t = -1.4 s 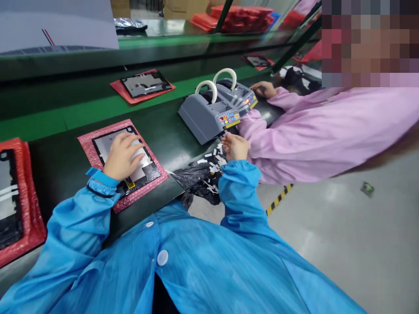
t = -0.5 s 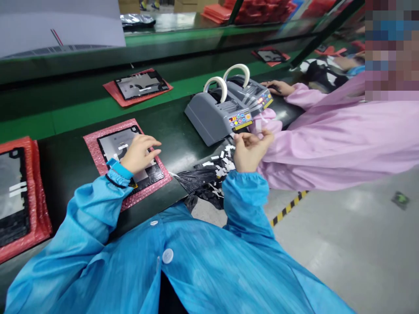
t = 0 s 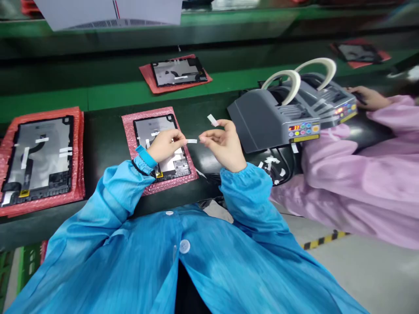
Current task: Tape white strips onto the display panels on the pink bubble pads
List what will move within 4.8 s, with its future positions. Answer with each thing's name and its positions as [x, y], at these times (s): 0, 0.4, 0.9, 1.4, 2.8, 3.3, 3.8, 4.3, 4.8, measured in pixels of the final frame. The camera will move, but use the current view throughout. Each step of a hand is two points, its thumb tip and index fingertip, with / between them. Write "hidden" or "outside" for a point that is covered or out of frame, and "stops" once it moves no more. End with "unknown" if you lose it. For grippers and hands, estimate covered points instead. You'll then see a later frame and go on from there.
display panel: [179, 72] [179, 72] [179, 72] [179, 72] [179, 72] [179, 72] [153, 95] [107, 138] [156, 158]
pink bubble pad: [175, 76] [175, 76] [175, 76] [175, 76] [175, 76] [175, 76] [148, 100] [100, 144] [145, 164]
white tape strip: [192, 141] [186, 140] [180, 145] [180, 145] [179, 146] [179, 146] hidden hidden hidden
white tape strip: [212, 120] [200, 122] [189, 128] [186, 129] [178, 141] [176, 143] hidden hidden hidden
left hand: [187, 142]/[183, 145] [181, 141]/[177, 145] [176, 144]/[173, 150] [175, 145]/[170, 148] [174, 141]/[171, 144] [145, 125]/[145, 126] [122, 118]/[117, 117] [139, 137]/[135, 129] [141, 153]/[140, 158]
right hand: [195, 140]/[209, 126] [185, 140]/[198, 127] [184, 145]/[189, 131] [182, 146]/[188, 132] [182, 141]/[184, 142] [173, 104]/[170, 105] unknown

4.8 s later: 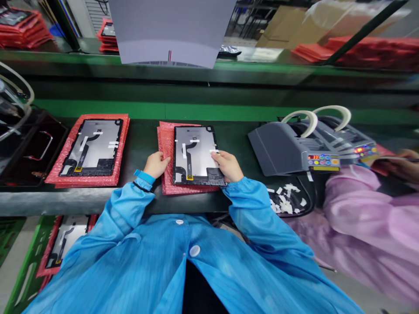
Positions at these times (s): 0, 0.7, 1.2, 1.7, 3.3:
display panel: [198, 155] [184, 158] [176, 153] [89, 145] [92, 145]
pink bubble pad: [187, 160] [186, 161] [179, 160] [90, 151] [99, 148]
left hand: [171, 157]/[168, 161] [161, 160]/[164, 157] [148, 154]/[154, 148] [61, 142]/[66, 139] [149, 205]/[146, 206]
right hand: [208, 150]/[208, 156] [198, 151]/[202, 156] [190, 132]/[186, 137] [111, 134]/[113, 133] [137, 153]/[142, 152]

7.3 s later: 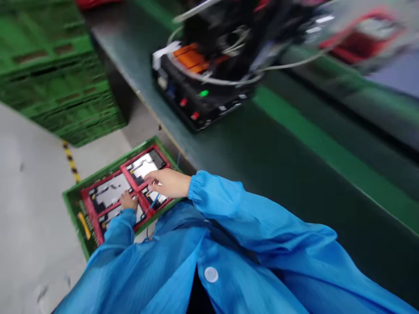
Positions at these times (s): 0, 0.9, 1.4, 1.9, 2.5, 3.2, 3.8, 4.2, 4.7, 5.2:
display panel: hidden outside outside outside outside [367, 260] stops
pink bubble pad: hidden outside outside outside [315, 241] [355, 259] [375, 265] stops
white tape strip: hidden hidden hidden hidden hidden hidden hidden [390, 249] [370, 240] [373, 238]
left hand: [137, 193]/[132, 188] [354, 266]/[350, 262] outside outside [341, 203]/[336, 190] [339, 195]/[344, 188] [374, 227]/[363, 224] [341, 238]/[349, 238] [338, 237]/[355, 237] [346, 237]/[361, 236]
right hand: [152, 187]/[145, 180] outside outside outside outside outside outside [384, 250]/[371, 251] [370, 240]/[353, 238] outside

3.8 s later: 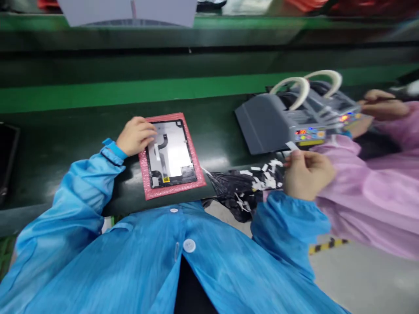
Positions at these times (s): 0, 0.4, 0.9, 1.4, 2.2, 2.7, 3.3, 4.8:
white tape strip: [292, 147] [168, 138] [166, 139] stops
white tape strip: hidden hidden hidden [293, 147] [302, 148] [256, 150] [199, 149] [187, 152]
white tape strip: hidden hidden hidden hidden [322, 148] [294, 138] [216, 132] [191, 145]
left hand: [152, 137]/[155, 136] [159, 153]/[165, 144] [159, 152]/[166, 141] [159, 150]/[165, 138] [170, 141]/[170, 135] [201, 148]/[198, 144] [197, 149]/[189, 153] [186, 142]/[183, 146]
right hand: [285, 148]/[283, 155] [171, 137]/[172, 142] [167, 137]/[168, 141] [269, 144]/[260, 156] [309, 144]/[312, 153] [261, 148]/[284, 145] [203, 149]/[215, 139] [191, 155]/[193, 149]

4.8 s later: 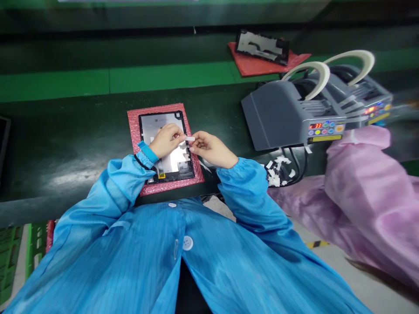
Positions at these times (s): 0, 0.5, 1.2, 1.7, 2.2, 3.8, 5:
display panel: [166, 147] [166, 147] [166, 147] [168, 147] [91, 146] [67, 146] [67, 146]
pink bubble pad: [165, 149] [165, 149] [165, 149] [167, 150] [91, 149] [67, 149] [67, 149]
display panel: [263, 47] [263, 47] [263, 47] [263, 47] [263, 47] [194, 91] [176, 143]
pink bubble pad: [263, 61] [263, 61] [263, 61] [263, 61] [263, 61] [168, 135] [175, 152]
white tape strip: [190, 139] [186, 140] [187, 140] [86, 139] stops
left hand: [185, 136]/[182, 140] [180, 139]/[178, 142] [180, 141]/[177, 143] [136, 145]/[133, 150] [58, 137]/[58, 143] [163, 143]/[159, 130] [148, 147]/[145, 135]
right hand: [189, 150]/[192, 144] [190, 140]/[190, 142] [193, 140]/[191, 143] [197, 148]/[191, 140] [159, 113]/[151, 111] [218, 92]/[217, 98] [315, 146]/[307, 153]

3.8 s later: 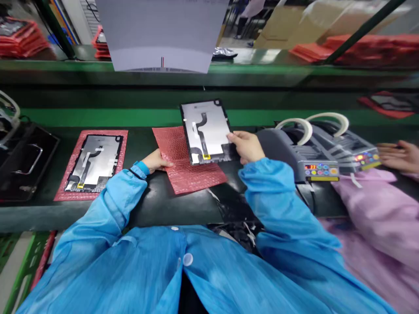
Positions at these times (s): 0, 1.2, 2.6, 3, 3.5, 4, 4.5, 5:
display panel: [206, 132] [188, 169] stops
pink bubble pad: [187, 162] [188, 177] stops
white tape strip: hidden [306, 186] [187, 153] [187, 153] [187, 153] [187, 153] hidden hidden
white tape strip: hidden hidden hidden [303, 187] [307, 191] [317, 185] [218, 171] [208, 170]
white tape strip: hidden hidden hidden hidden hidden [345, 192] [234, 157] [222, 157]
left hand: [177, 167]/[174, 157] [164, 170]/[161, 160] [180, 165]/[186, 157] [180, 163]/[184, 155] [181, 159]/[183, 154] [181, 157]/[185, 153] [216, 169]/[209, 168] [204, 168]/[199, 172]
right hand: [224, 133]/[223, 137] [315, 186]/[309, 192] [201, 157]/[202, 155] [313, 189]/[297, 197] [334, 191]/[326, 197] [318, 183]/[341, 195] [220, 172]/[234, 162] [212, 171]/[224, 162]

